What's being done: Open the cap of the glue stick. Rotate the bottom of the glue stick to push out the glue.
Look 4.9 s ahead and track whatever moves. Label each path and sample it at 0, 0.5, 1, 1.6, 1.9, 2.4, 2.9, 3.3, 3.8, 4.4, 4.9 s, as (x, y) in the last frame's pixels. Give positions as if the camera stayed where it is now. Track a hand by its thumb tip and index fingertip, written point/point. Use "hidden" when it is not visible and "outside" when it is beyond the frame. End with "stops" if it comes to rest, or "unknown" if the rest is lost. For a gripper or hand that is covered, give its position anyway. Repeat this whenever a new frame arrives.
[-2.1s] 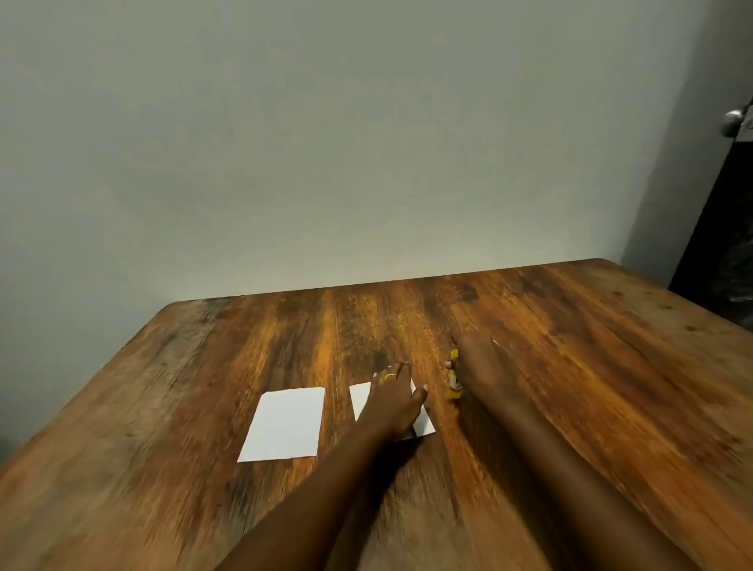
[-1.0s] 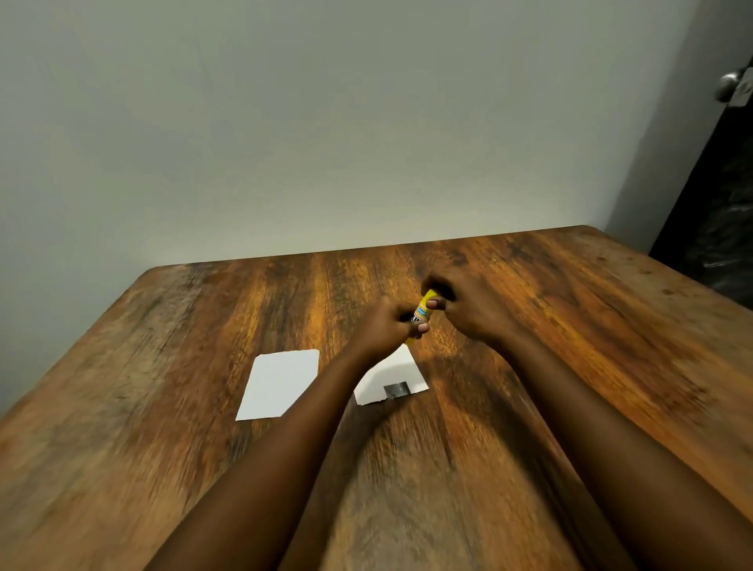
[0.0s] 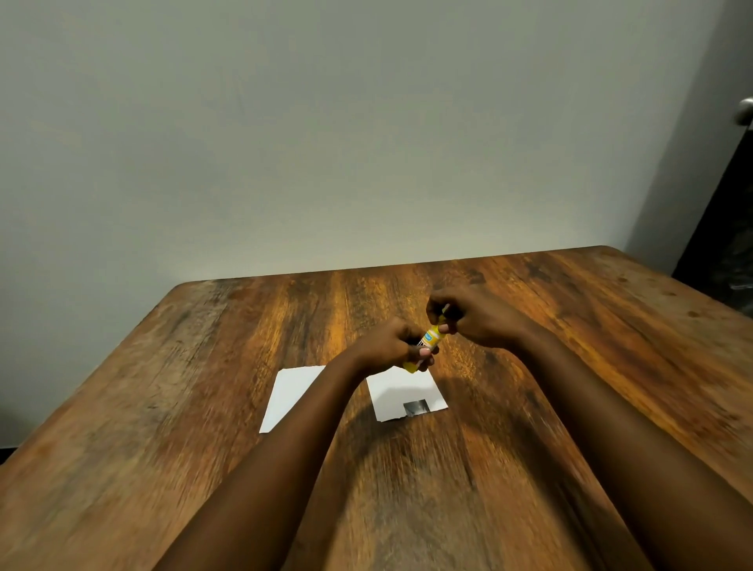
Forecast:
glue stick: (425, 347) (418, 356) (421, 352) (420, 345) (427, 336) (423, 347) (420, 337) (416, 332) (416, 332) (414, 331) (420, 336)
yellow glue stick cap: (441, 325) (439, 322) (484, 359) (490, 372) stops
left hand: (425, 349)/(429, 350) (414, 358)/(425, 363) (426, 357)/(428, 347) (431, 343)/(426, 331) (437, 329)/(431, 326) (425, 340)/(427, 334) (419, 332)/(419, 327) (412, 329)/(416, 323) (413, 328)/(415, 319) (412, 329)/(418, 321) (416, 334)/(421, 326)
right hand: (443, 324)/(433, 324) (447, 321)/(429, 316) (486, 362)/(479, 349) (481, 370)/(480, 342) (422, 363)/(431, 349) (419, 376)/(413, 372) (429, 356)/(416, 358) (418, 352)/(421, 351) (426, 342)/(419, 352) (423, 339)/(414, 345) (432, 339)/(412, 356)

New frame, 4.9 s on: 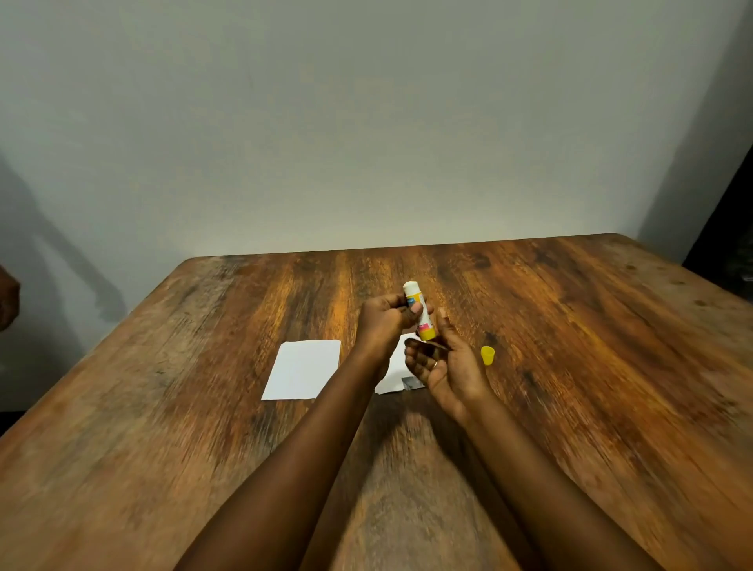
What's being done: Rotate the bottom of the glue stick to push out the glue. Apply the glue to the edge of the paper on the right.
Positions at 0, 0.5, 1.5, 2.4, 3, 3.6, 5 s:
glue stick: (419, 311) (419, 310) (415, 309) (414, 313) (387, 320) (383, 325) (425, 321)
left hand: (415, 308)/(421, 302) (415, 308)/(420, 301) (412, 310)/(417, 302) (362, 341)/(366, 337) (373, 358)/(369, 350) stops
right hand: (431, 314)/(411, 330) (433, 319)/(412, 339) (428, 324)/(409, 333) (417, 311)/(417, 313) (383, 314)/(381, 326) (380, 320)/(377, 330) (422, 320)/(422, 332)

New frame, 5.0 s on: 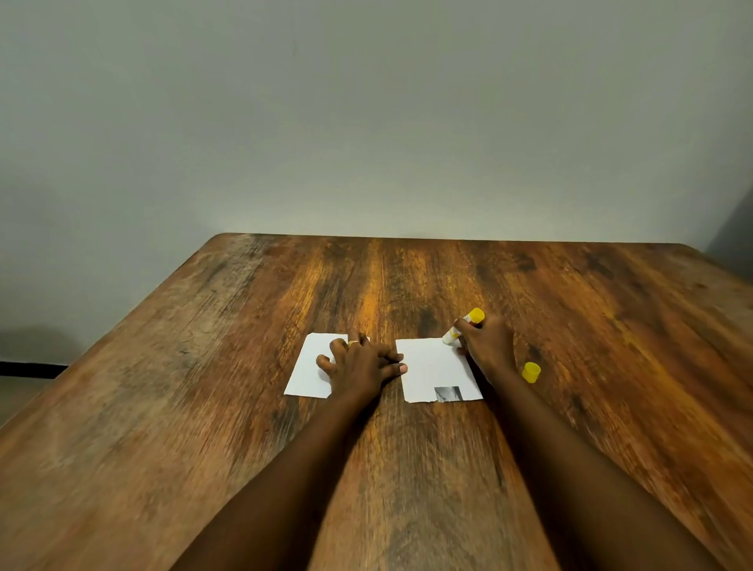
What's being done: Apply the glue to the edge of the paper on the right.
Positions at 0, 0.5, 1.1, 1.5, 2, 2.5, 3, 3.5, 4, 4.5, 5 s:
glue stick: (464, 326) (474, 326) (471, 327) (476, 327) (472, 335) (467, 335) (472, 345) (483, 367) (489, 382) (507, 364) (494, 345)
white paper with dark patch: (437, 370) (437, 369) (431, 382) (435, 384) (438, 384) (439, 385) (441, 385) (440, 384) (436, 383) (439, 386) (448, 387)
left hand: (402, 363)/(397, 354) (398, 362)/(398, 353) (392, 364)/(389, 358) (422, 356)/(427, 346) (429, 369)/(429, 357) (432, 370)/(430, 356) (432, 370)/(430, 358) (429, 372)/(426, 357) (425, 370)/(423, 356) (432, 372)/(414, 352) (446, 370)/(446, 358)
right hand: (460, 325)/(458, 337) (469, 323)/(464, 332) (468, 324)/(460, 329) (476, 322)/(467, 330) (469, 329)/(467, 342) (463, 334)/(463, 346) (468, 342)/(470, 356) (474, 362)/(479, 381) (478, 374)/(486, 392) (500, 358)/(497, 369) (491, 339)/(486, 350)

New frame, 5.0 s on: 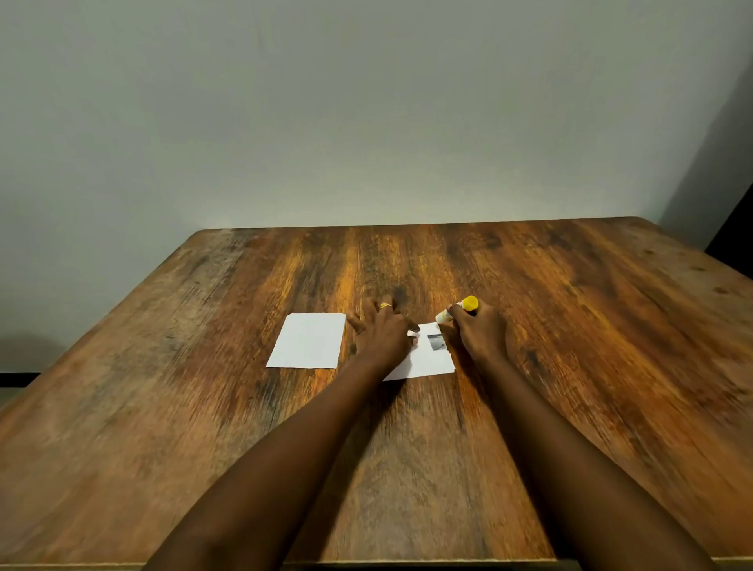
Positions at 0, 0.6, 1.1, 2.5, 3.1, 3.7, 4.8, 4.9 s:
glue stick: (456, 311) (449, 311) (449, 322) (467, 319) (454, 307) (443, 308) stops
left hand: (414, 337)/(415, 327) (417, 343)/(419, 330) (417, 344)/(416, 328) (408, 339)/(396, 318) (420, 340)/(417, 329) (418, 338)/(413, 325) (418, 338)/(420, 330) (418, 337)/(419, 330)
right hand: (453, 305)/(449, 317) (445, 310)/(445, 322) (446, 322)/(446, 334) (462, 314)/(461, 326) (450, 304)/(449, 314) (439, 304)/(441, 315) stops

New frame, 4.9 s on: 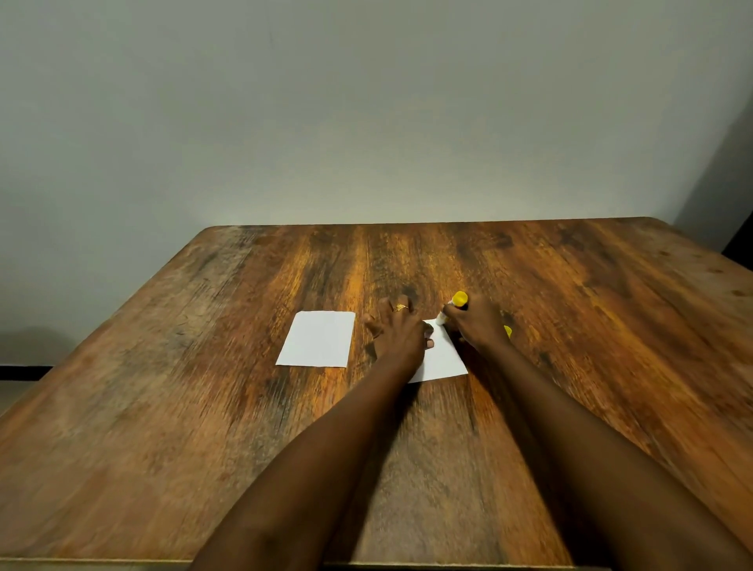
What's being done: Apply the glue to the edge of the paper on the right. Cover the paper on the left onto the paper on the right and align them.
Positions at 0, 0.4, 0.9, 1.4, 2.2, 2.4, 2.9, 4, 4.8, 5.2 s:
glue stick: (452, 308) (454, 315) (462, 338) (480, 341) (538, 340) stops
white paper with dark patch: (434, 351) (436, 357) (439, 374) (443, 385) (458, 367) (426, 386) stops
plain white paper: (318, 339) (318, 339) (318, 339) (318, 339) (318, 339) (318, 339) (318, 338) (324, 304) (416, 326) (417, 331)
left hand: (428, 337)/(430, 329) (429, 340)/(427, 323) (426, 340)/(427, 322) (426, 339)/(424, 330) (422, 329)/(424, 316) (396, 321)/(395, 317) (339, 327)/(322, 314) (324, 296)/(303, 286) (388, 331)/(381, 326) (389, 335)/(381, 333)
right hand: (448, 307)/(451, 318) (450, 316)/(460, 328) (458, 335)/(468, 351) (473, 342)/(476, 352) (524, 351)/(536, 334) (521, 354)/(547, 331) (430, 334)/(437, 318) (352, 317)/(355, 312) (444, 333)/(450, 333) (446, 332)/(453, 334)

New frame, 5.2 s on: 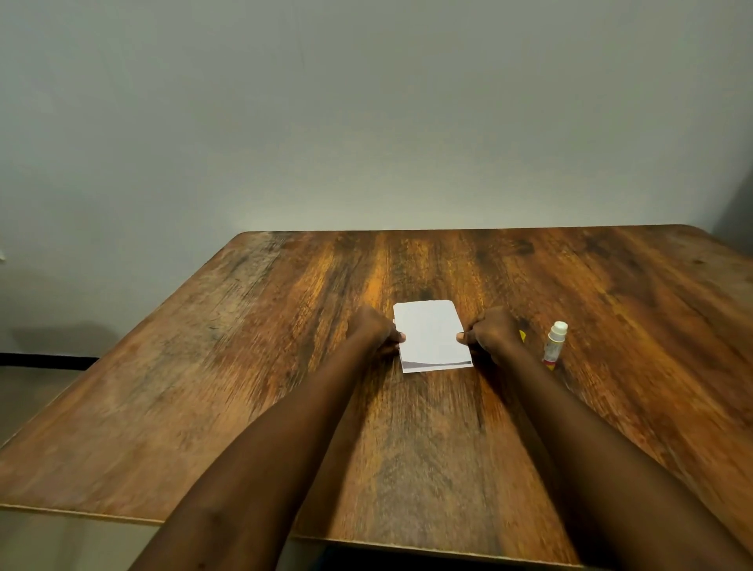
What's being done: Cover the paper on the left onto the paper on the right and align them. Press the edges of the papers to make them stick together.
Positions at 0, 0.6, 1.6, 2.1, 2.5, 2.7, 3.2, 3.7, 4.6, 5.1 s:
plain white paper: (431, 332) (431, 336) (432, 337) (431, 339) (431, 340) (430, 344) (429, 344) (429, 344) (428, 344) (425, 352)
left hand: (403, 335)/(396, 334) (403, 339)/(395, 338) (401, 337)/(395, 338) (401, 341)/(397, 343) (403, 344)/(398, 343) (401, 343)/(394, 340) (402, 346)/(389, 338) (411, 329)/(406, 321) (414, 348)/(399, 322) (400, 332)/(391, 310)
right hand: (459, 335)/(466, 337) (459, 335)/(468, 339) (459, 336)/(468, 342) (460, 337)/(468, 341) (459, 339)/(465, 342) (456, 342)/(465, 343) (458, 344)/(461, 336) (449, 325)/(441, 316) (445, 330)/(451, 320) (436, 326)/(442, 319)

